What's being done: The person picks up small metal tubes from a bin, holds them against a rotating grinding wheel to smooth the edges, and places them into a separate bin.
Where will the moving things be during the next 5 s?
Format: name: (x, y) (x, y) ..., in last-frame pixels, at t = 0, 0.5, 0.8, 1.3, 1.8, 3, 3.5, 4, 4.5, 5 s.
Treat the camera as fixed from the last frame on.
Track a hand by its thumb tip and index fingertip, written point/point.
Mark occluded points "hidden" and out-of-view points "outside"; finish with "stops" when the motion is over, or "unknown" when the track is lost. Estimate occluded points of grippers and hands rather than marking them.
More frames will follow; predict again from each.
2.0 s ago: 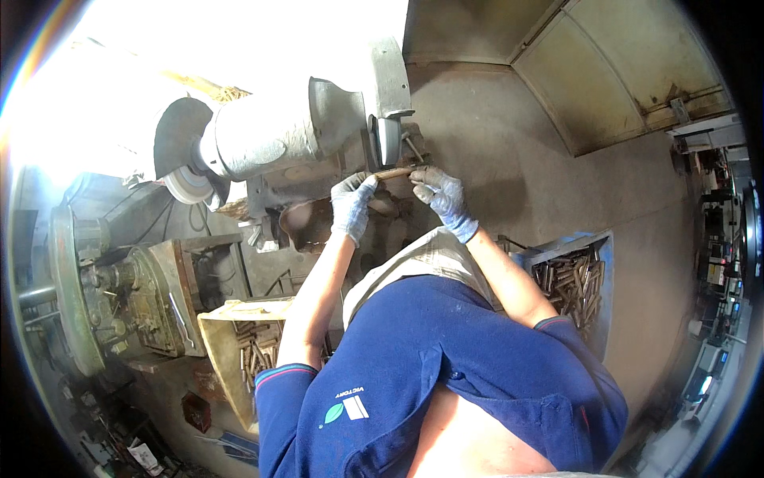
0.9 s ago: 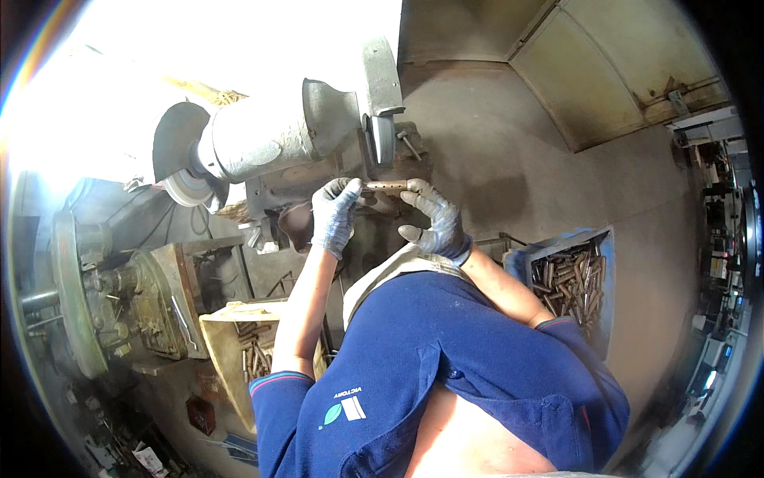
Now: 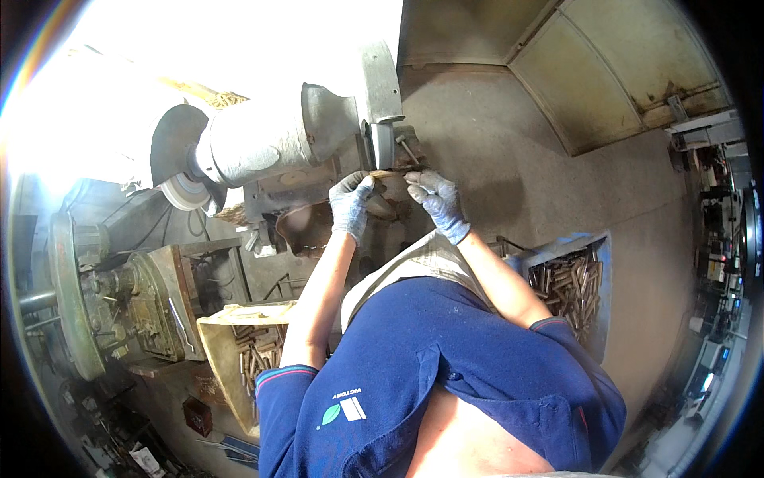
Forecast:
small perforated metal tube: (390, 173) (396, 172) (374, 174) (423, 213) (557, 322) hidden hidden hidden hidden hidden
small perforated metal tube: hidden hidden hidden hidden hidden hidden (253, 305) (339, 211) (380, 210) (385, 193)
left hand: (370, 178)/(371, 176) (375, 175)/(378, 175) (357, 177)/(359, 177) (384, 213)/(385, 214) (386, 219)/(387, 222) (272, 336)/(271, 341) (247, 311)/(250, 292) (333, 215)/(327, 189) (355, 217)/(357, 212) (361, 200)/(362, 200)
right hand: (407, 191)/(409, 179) (410, 184)/(412, 179) (393, 186)/(393, 180) (446, 229)/(443, 219) (571, 320)/(568, 320) (462, 233)/(465, 227) (398, 260)/(394, 249) (351, 286)/(348, 246) (398, 232)/(393, 220) (398, 223)/(407, 200)

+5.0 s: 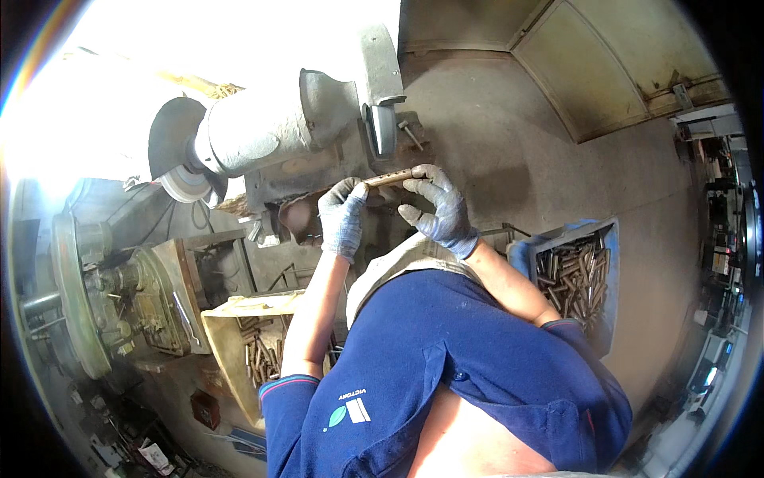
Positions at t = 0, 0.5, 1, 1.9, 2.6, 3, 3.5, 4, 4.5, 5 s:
small perforated metal tube: (388, 178) (394, 161) (385, 160) (371, 159) (382, 185) (387, 183) (394, 158) (397, 155) (366, 168) (384, 170)
left hand: (363, 186)/(365, 186) (372, 170)/(373, 166) (367, 165)/(369, 161) (357, 163)/(359, 162) (354, 197)/(355, 191) (358, 186)/(362, 186) (371, 160)/(375, 160) (373, 159)/(375, 160) (339, 171)/(342, 173) (362, 180)/(362, 172)
right hand: (401, 209)/(410, 184) (412, 180)/(413, 168) (407, 169)/(405, 164) (394, 166)/(392, 164) (410, 235)/(409, 194) (412, 228)/(412, 192) (412, 174)/(412, 165) (415, 166)/(413, 163) (387, 193)/(386, 172) (405, 200)/(405, 178)

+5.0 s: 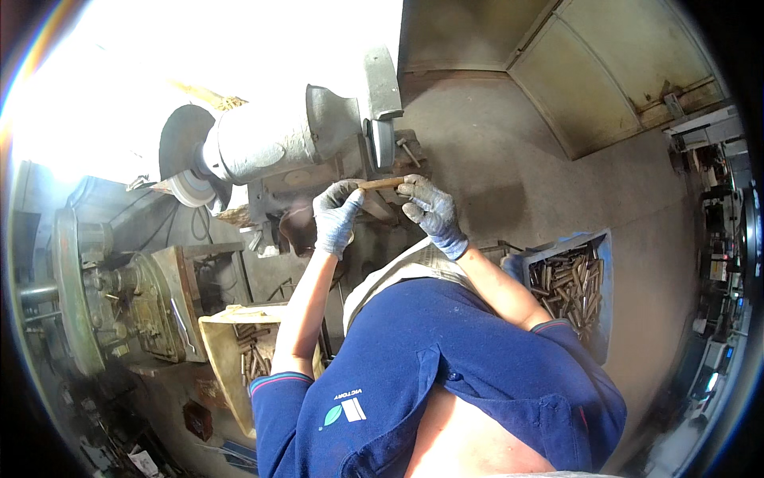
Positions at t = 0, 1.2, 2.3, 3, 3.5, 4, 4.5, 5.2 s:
small perforated metal tube: (382, 183) (391, 173) (480, 204) (558, 312) hidden hidden hidden hidden
small perforated metal tube: hidden hidden hidden hidden hidden hidden (271, 346) (329, 256)
left hand: (361, 192)/(361, 185) (373, 176)/(374, 177) (379, 199)/(381, 193) (328, 211)/(329, 210) (259, 309)/(258, 305) (270, 331)/(272, 338) (260, 344)/(262, 343) (332, 268)/(342, 259)
right hand: (402, 212)/(402, 191) (406, 185)/(407, 180) (475, 252)/(497, 226) (561, 323)/(564, 328) (492, 247)/(494, 245) (456, 233)/(460, 224) (471, 247)/(475, 241) (351, 285)/(337, 262)

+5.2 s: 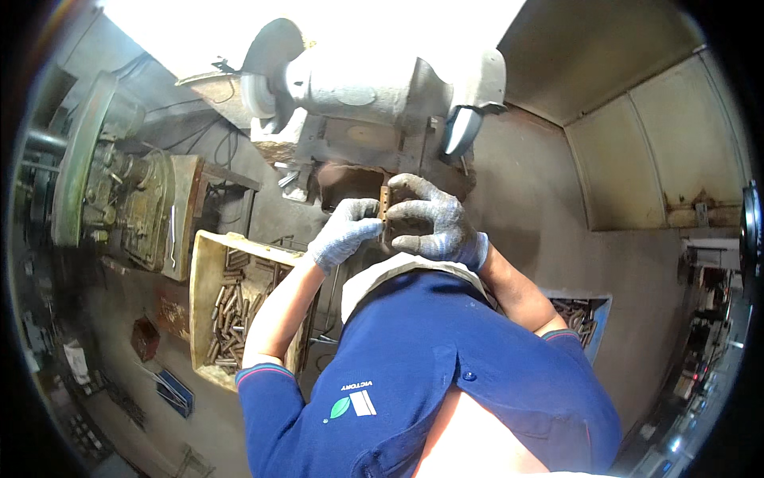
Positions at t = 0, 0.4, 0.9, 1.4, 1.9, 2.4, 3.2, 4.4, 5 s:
small perforated metal tube: (384, 208) (432, 200) (454, 174) (457, 166) (442, 164) (431, 159) (449, 171) (434, 160) (438, 162)
left hand: (382, 221)/(391, 218) (417, 209)/(416, 214) (432, 175)/(430, 170) (441, 164)/(444, 164) (426, 161)/(428, 161) (413, 157)/(415, 157) (424, 169)/(425, 169) (415, 159)/(418, 159) (423, 161)/(424, 164)
right hand: (398, 242)/(394, 215) (452, 222)/(448, 207) (467, 193)/(468, 183) (469, 184)/(471, 179) (457, 180)/(458, 176) (447, 176)/(446, 171) (463, 212)/(467, 188) (449, 176)/(450, 171) (456, 176)/(455, 176)

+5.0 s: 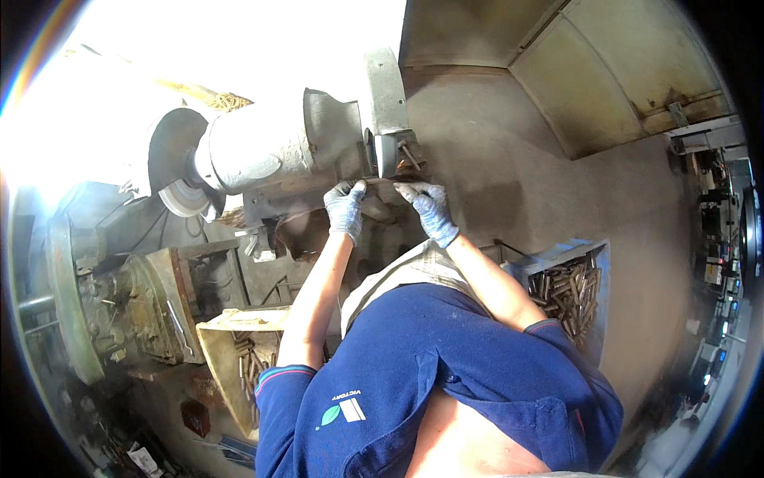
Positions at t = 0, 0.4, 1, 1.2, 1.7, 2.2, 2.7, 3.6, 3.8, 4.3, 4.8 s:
small perforated metal tube: (378, 180) (367, 185) (403, 212) (398, 193) (384, 181) (379, 189) (501, 224) hidden hidden hidden hidden
left hand: (364, 184)/(367, 186) (348, 191)/(350, 189) (376, 219)/(376, 207) (372, 203)/(375, 198) (368, 185)/(370, 184) (356, 195)/(359, 191) (385, 212)/(388, 206) (259, 335)/(259, 334) (253, 334)/(250, 334) (252, 328)/(246, 333) (250, 345)/(253, 351)
right hand: (401, 189)/(400, 187) (388, 207)/(388, 193) (416, 263)/(427, 226) (415, 226)/(420, 202) (404, 196)/(405, 185) (395, 219)/(399, 198) (492, 266)/(509, 243) (524, 216)/(528, 208) (500, 207)/(506, 198) (492, 226)/(500, 217) (358, 367)/(368, 345)

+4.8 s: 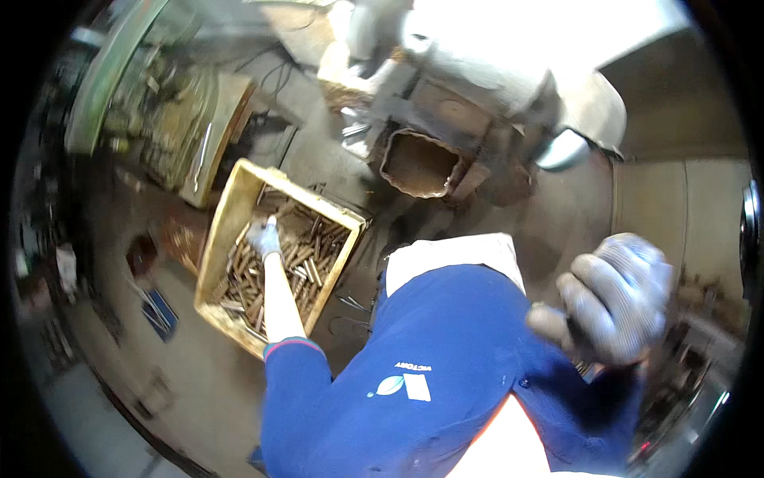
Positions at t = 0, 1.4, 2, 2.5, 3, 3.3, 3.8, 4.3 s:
small perforated metal tube: (271, 223) (538, 200) (538, 179) (522, 165) (525, 171) (515, 158) (533, 184) (537, 177)
left hand: (269, 221)/(268, 229) (513, 179)/(512, 184) (521, 170)/(521, 170) (506, 155)/(507, 157) (512, 159)/(512, 163) (501, 148)/(501, 152) (514, 163)/(510, 165) (518, 169)/(519, 170)
right hand: (540, 300)/(571, 282) (536, 237)/(551, 218) (539, 205)/(546, 195) (529, 189)/(531, 182) (535, 191)/(533, 187) (526, 181)/(523, 175) (528, 226)/(542, 205) (540, 204)/(544, 195)

